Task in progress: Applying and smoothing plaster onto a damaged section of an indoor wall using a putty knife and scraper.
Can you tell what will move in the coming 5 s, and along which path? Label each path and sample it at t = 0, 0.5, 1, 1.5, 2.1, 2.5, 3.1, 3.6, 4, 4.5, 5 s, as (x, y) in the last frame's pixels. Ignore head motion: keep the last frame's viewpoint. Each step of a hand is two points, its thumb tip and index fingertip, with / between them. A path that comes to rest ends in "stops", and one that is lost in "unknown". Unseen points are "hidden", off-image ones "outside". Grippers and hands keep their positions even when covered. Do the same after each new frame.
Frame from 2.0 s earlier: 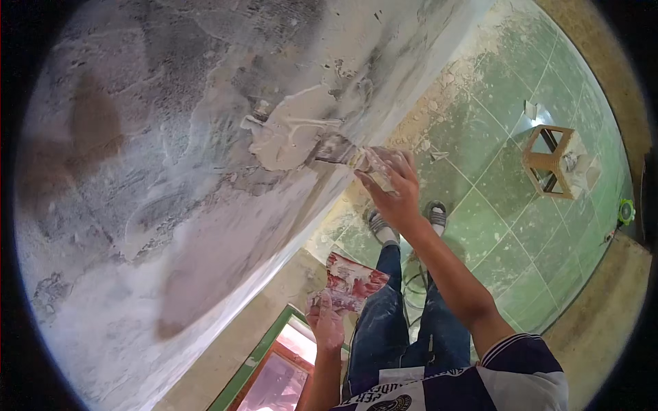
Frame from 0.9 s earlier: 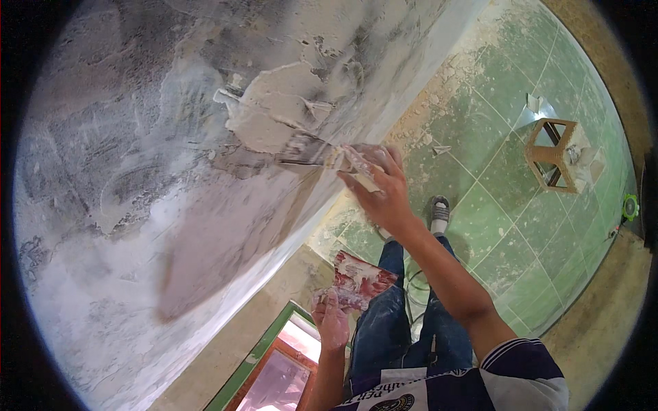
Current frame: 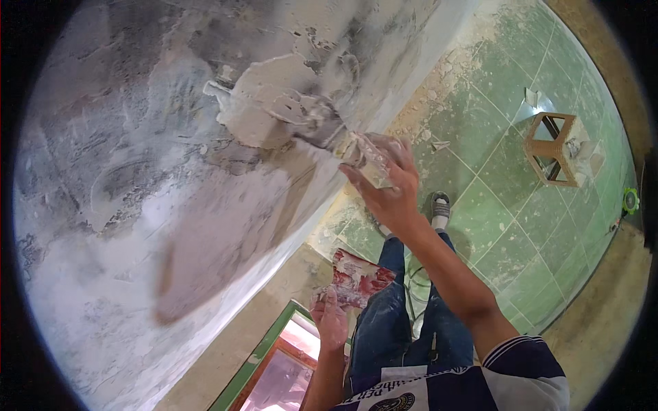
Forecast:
narrow metal putty knife: (347, 145) (345, 150) (326, 114) (310, 118) (357, 122) (356, 123) (335, 125) (315, 157) (364, 163) (336, 145) (325, 130)
right hand: (350, 170)/(357, 142) (354, 173)/(357, 149) (349, 161)/(355, 121) (343, 162)/(346, 121) (371, 157)/(376, 124) (366, 152)/(370, 125) (350, 156)/(353, 125) (337, 179)/(340, 148) (367, 181)/(369, 160) (351, 165)/(353, 142) (341, 163)/(349, 132)

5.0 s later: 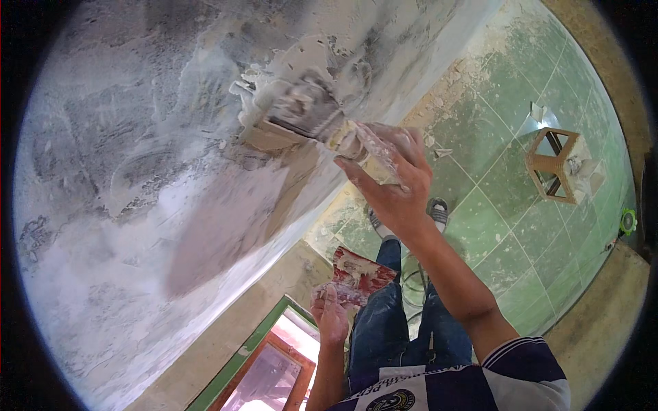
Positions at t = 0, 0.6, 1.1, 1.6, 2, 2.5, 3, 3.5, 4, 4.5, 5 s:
narrow metal putty knife: (337, 129) (350, 144) (365, 167) (309, 149) (376, 168) (331, 131) (372, 162) (340, 154) (351, 134) (353, 146) (344, 135)
right hand: (350, 162)/(361, 133) (359, 172)/(367, 143) (372, 181)/(374, 162) (335, 173)/(338, 143) (378, 181)/(380, 163) (348, 164)/(356, 133) (373, 183)/(378, 162) (353, 175)/(355, 153) (356, 162)/(365, 132) (361, 167)/(367, 146) (355, 164)/(361, 137)

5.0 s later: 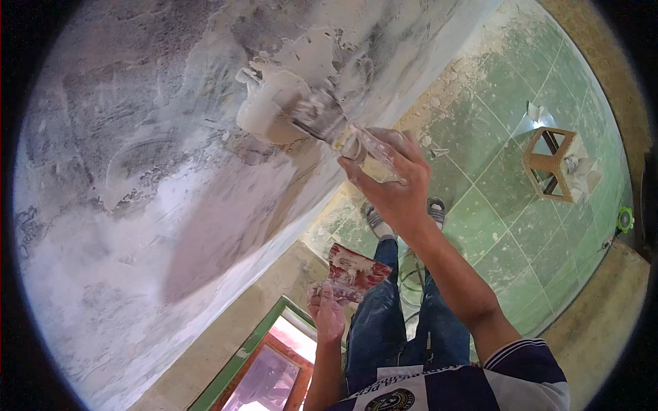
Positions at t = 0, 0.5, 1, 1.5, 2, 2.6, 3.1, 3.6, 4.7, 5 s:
narrow metal putty knife: (342, 134) (362, 156) (325, 129) (375, 159) (361, 150) (375, 151) (504, 281) (569, 231) (581, 370) (612, 315)
wide red scraper: (353, 274) (354, 274) (355, 273) (352, 274) (355, 271) (353, 273) (383, 317) (400, 374) outside outside
left hand: (327, 286)/(325, 282) (328, 286)/(329, 285) (329, 285)/(328, 282) (327, 286)/(325, 284) (328, 285)/(327, 282) (326, 285)/(327, 282) (332, 308)/(343, 302) (304, 397)/(324, 384) outside outside
right hand: (353, 162)/(359, 136) (368, 172)/(372, 154) (345, 161)/(352, 131) (376, 177)/(382, 155) (367, 172)/(372, 147) (380, 167)/(384, 150) (493, 306)/(477, 270) (578, 267)/(570, 247) (595, 372)/(607, 345) unknown

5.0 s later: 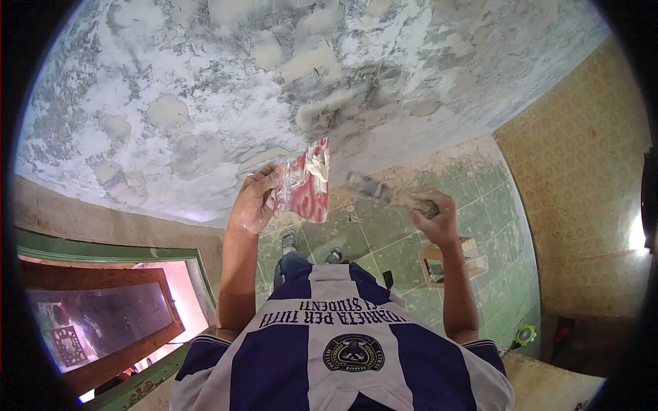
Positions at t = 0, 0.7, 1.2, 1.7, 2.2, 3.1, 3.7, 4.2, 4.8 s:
narrow metal putty knife: (393, 196) (397, 194) (395, 181) (384, 206) (367, 196) (403, 198) (388, 205) (386, 207) (372, 203)
wide red scraper: (303, 185) (319, 186) (314, 188) (311, 168) (325, 168) (321, 152) (335, 166) (325, 194) (319, 158)
left hand: (280, 168)/(282, 165) (298, 163)/(300, 164) (299, 165)/(304, 166) (283, 154)/(288, 154) (302, 169)/(301, 168) (291, 150)/(294, 151) (312, 172)/(309, 170) (300, 175)/(302, 178) (291, 163)/(291, 160)
right hand: (407, 214)/(411, 195) (412, 211)/(417, 195) (409, 203)/(403, 195) (404, 215)/(393, 216) (389, 210)/(381, 210) (415, 210)/(409, 208) (407, 215)/(398, 216) (401, 220)/(403, 208) (395, 214)/(385, 217)

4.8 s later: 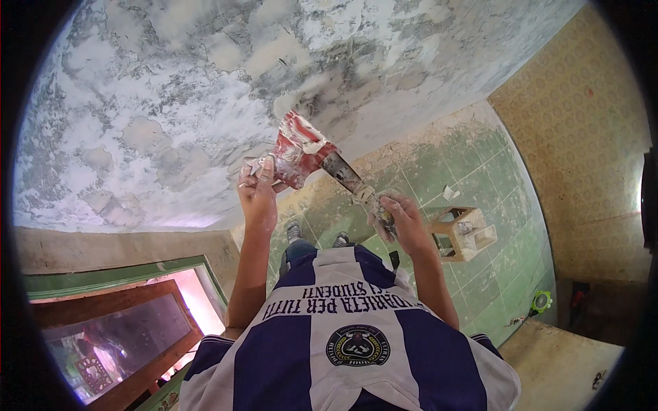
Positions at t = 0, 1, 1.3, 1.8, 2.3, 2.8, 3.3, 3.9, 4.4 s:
narrow metal putty knife: (360, 190) (375, 184) (381, 182) (363, 195) (349, 183) (317, 134) (320, 128) stops
wide red scraper: (297, 152) (304, 182) (296, 156) (309, 178) (286, 212) (299, 236) (289, 228) stops
left hand: (269, 161)/(269, 159) (277, 167)/(281, 167) (264, 163)/(265, 159) (298, 184)/(302, 181) (270, 213)/(269, 210) (284, 234)/(284, 236) (275, 224)/(275, 226) stops
right hand: (385, 199)/(375, 204) (386, 197)/(386, 183) (404, 193)/(394, 195) (385, 200)/(376, 205) (366, 196)/(353, 194) (314, 150)/(322, 138) (320, 140)/(328, 128) stops

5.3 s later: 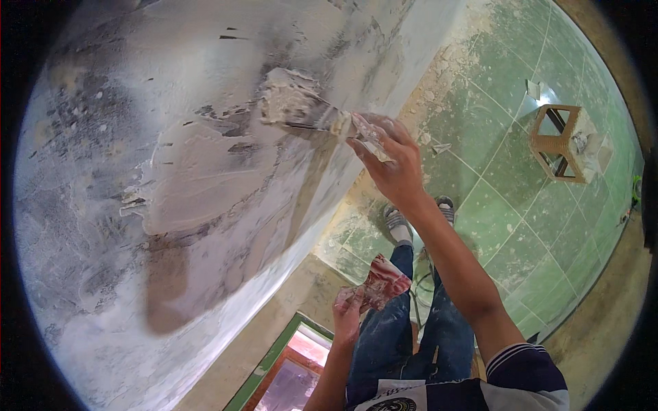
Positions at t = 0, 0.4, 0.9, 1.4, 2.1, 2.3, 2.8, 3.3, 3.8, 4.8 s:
narrow metal putty knife: (336, 121) (333, 117) (335, 118) (358, 123) (337, 115) (368, 134) (363, 126) (338, 132) (326, 130) (333, 118)
right hand: (359, 144)/(359, 119) (353, 145)/(355, 118) (354, 143)/(356, 119) (368, 146)/(372, 125) (357, 140)/(361, 119) (373, 154)/(376, 135) (370, 147)/(374, 128) (356, 158)/(359, 135) (349, 157)/(351, 132) (356, 146)/(360, 123)

